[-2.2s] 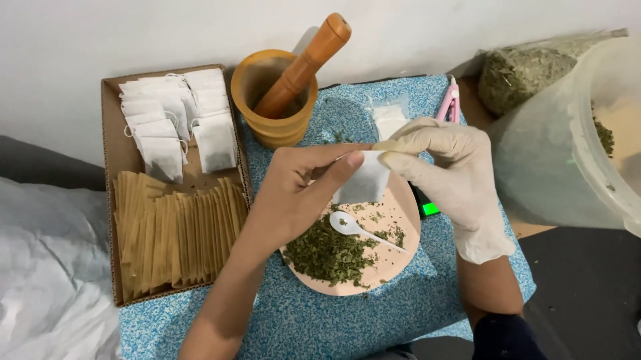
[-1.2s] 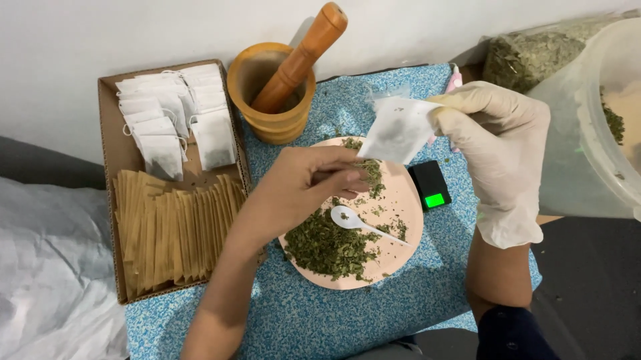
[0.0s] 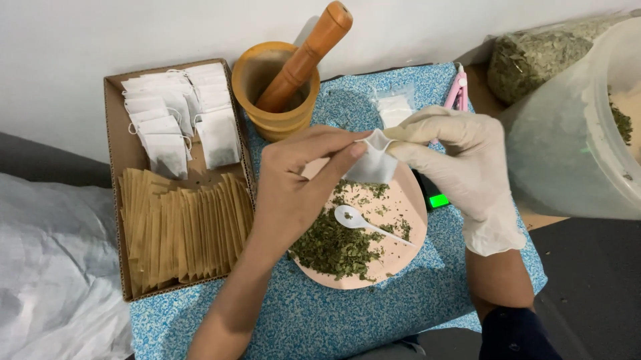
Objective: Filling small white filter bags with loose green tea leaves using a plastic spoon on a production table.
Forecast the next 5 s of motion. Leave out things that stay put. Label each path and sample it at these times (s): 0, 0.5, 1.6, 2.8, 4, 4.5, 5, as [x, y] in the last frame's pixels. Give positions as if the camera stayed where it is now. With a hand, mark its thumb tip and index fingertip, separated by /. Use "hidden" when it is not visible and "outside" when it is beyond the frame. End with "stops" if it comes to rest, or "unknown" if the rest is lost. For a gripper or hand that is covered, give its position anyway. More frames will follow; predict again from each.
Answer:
white filter bag: [372, 160] [369, 158] [369, 162] [368, 161] [424, 179] [445, 154] [433, 168]
left hand: [361, 150]/[370, 136] [364, 154]/[366, 144] [368, 155]/[369, 157] [352, 148]/[351, 150] [414, 178]/[410, 182] [439, 143]/[425, 148] [422, 158]/[420, 153]
right hand: [390, 152]/[396, 142] [380, 157]/[389, 147] [372, 156]/[380, 155] [393, 153]/[404, 139] [436, 160]/[433, 152] [449, 150]/[442, 128] [444, 160]/[443, 142]

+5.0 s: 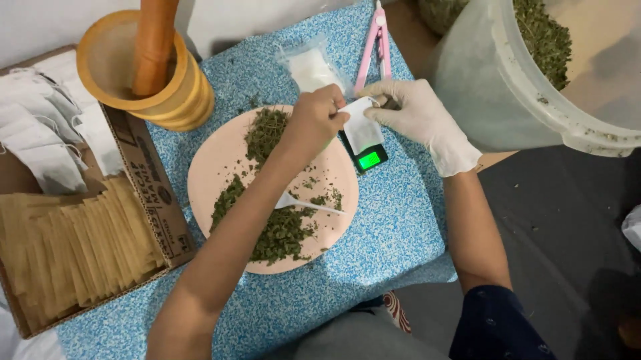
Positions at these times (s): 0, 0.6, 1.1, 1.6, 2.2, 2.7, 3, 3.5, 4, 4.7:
white filter bag: [361, 125] [359, 127] [360, 128] [360, 128] [358, 129] [348, 116] [215, 134] outside [48, 160] [53, 151]
left hand: [345, 116]/[341, 111] [339, 118]/[333, 116] [343, 115]/[335, 103] [343, 111]/[333, 121] [340, 116]/[334, 122] [333, 111]/[330, 122] [190, 167]/[154, 98] outside [20, 163]/[35, 171] [20, 135]/[43, 131]
right hand: [366, 115]/[361, 94] [368, 116]/[365, 97] [374, 94]/[371, 90] [370, 93]/[364, 86] [364, 104]/[362, 97] [345, 141]/[336, 105] [238, 141]/[223, 121] outside/[16, 153] [55, 153]/[61, 161] [29, 136]/[15, 138]

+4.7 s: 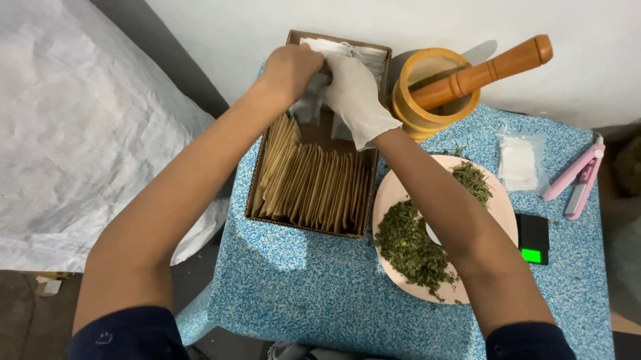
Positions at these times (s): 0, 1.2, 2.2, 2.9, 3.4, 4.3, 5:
white filter bag: hidden hidden hidden hidden [512, 152] [604, 194] [490, 211]
clear packet of empty filter bags: [520, 162] [520, 162] [524, 162] [521, 173] [516, 163] [528, 181] [540, 160]
left hand: [290, 73]/[302, 79] [521, 181]/[542, 165] [523, 126]/[521, 143] [521, 159]/[527, 157] [511, 130]/[523, 134] [605, 169]/[593, 173] [478, 196]/[480, 189]
right hand: [329, 86]/[318, 81] [550, 197]/[559, 192] [540, 188]/[537, 177] [537, 186]/[544, 188] [538, 183]/[543, 183] [543, 193]/[541, 190] [503, 216]/[497, 201]

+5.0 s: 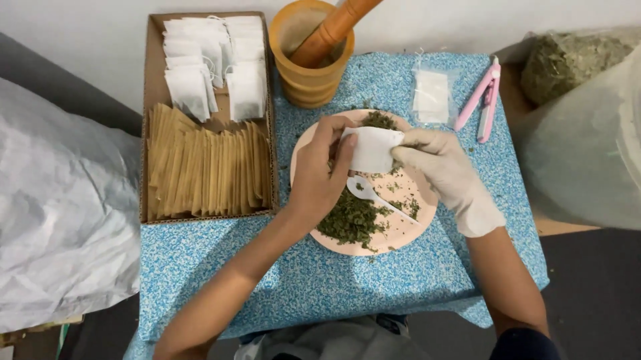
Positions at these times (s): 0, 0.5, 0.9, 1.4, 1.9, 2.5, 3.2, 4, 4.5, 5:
white filter bag: [373, 150] [371, 135] [383, 137] [373, 144] [372, 136] [372, 136] [369, 158] [365, 179] [376, 188] [375, 180]
left hand: [349, 137]/[354, 130] [378, 159]/[364, 136] [372, 160]/[372, 153] [373, 169]/[372, 160] [369, 160]/[368, 160] [364, 162]/[361, 152] [351, 153]/[366, 150] [371, 173]/[371, 149] [395, 196]/[390, 144] [389, 198]/[385, 134]
right hand: [392, 152]/[382, 140] [366, 153]/[366, 143] [377, 167]/[377, 166] [376, 171]/[373, 165] [373, 173]/[373, 169] [370, 166]/[373, 160] [387, 160]/[381, 150] [374, 170]/[373, 160] [383, 167]/[377, 164] [400, 205]/[398, 192]

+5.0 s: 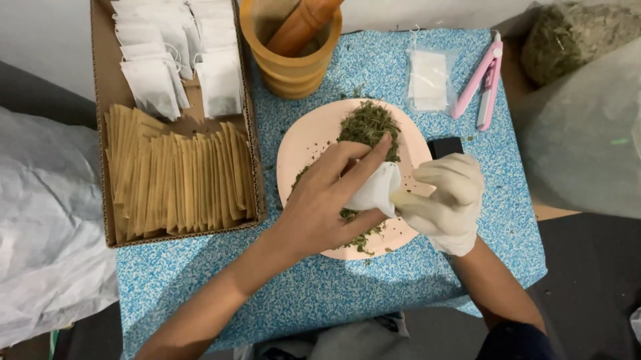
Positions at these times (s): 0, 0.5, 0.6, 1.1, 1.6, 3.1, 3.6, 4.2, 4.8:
white filter bag: [374, 190] [370, 193] [366, 197] [360, 192] [360, 197] [365, 212] [342, 222] [341, 217] [341, 211]
left hand: [390, 209]/[385, 142] [388, 219]/[390, 164] [381, 222]/[383, 175] [377, 212]/[382, 173] [365, 205]/[382, 172] [361, 202]/[373, 187] [356, 252]/[367, 205] [351, 241]/[361, 194] [343, 224]/[353, 191]
right hand: [402, 217]/[399, 201] [395, 200]/[400, 200] [385, 194]/[394, 199] [391, 181]/[386, 185] [366, 187]/[374, 189] [353, 251]/[369, 216] [354, 259]/[362, 222] [344, 266]/[355, 226] [365, 247]/[359, 220]

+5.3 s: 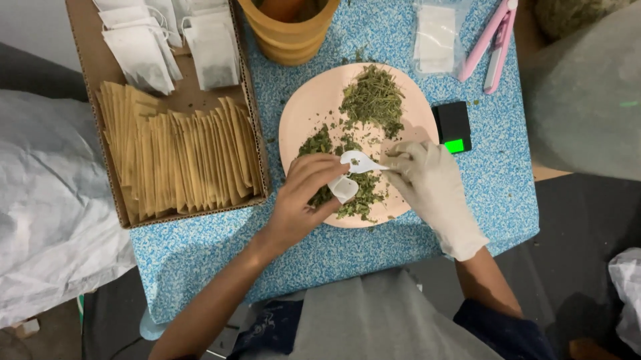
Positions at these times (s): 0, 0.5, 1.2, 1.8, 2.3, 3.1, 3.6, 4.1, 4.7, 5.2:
white filter bag: [343, 188] [337, 183] [340, 170] [354, 163] [352, 170] [344, 170] stops
white plastic spoon: [365, 164] [392, 178] [385, 162] [391, 159] [391, 157] [386, 162] [374, 166] [363, 167] [380, 160] [399, 168]
left hand: [347, 195]/[347, 166] [346, 190]/[340, 162] [348, 179]/[340, 149] [365, 175]/[357, 144] [358, 180]/[353, 148] [363, 187]/[354, 147] [362, 192]/[352, 150] [357, 188]/[347, 150] [356, 186]/[349, 147] [349, 183]/[348, 149]
right hand: [387, 173]/[391, 168] [414, 185]/[413, 178] [402, 170]/[402, 163] [412, 166]/[414, 167] [412, 165]/[416, 167] [420, 171]/[420, 157] [462, 133]/[414, 144] [431, 136]/[428, 166] [476, 142]/[418, 137] [429, 177]/[427, 175]

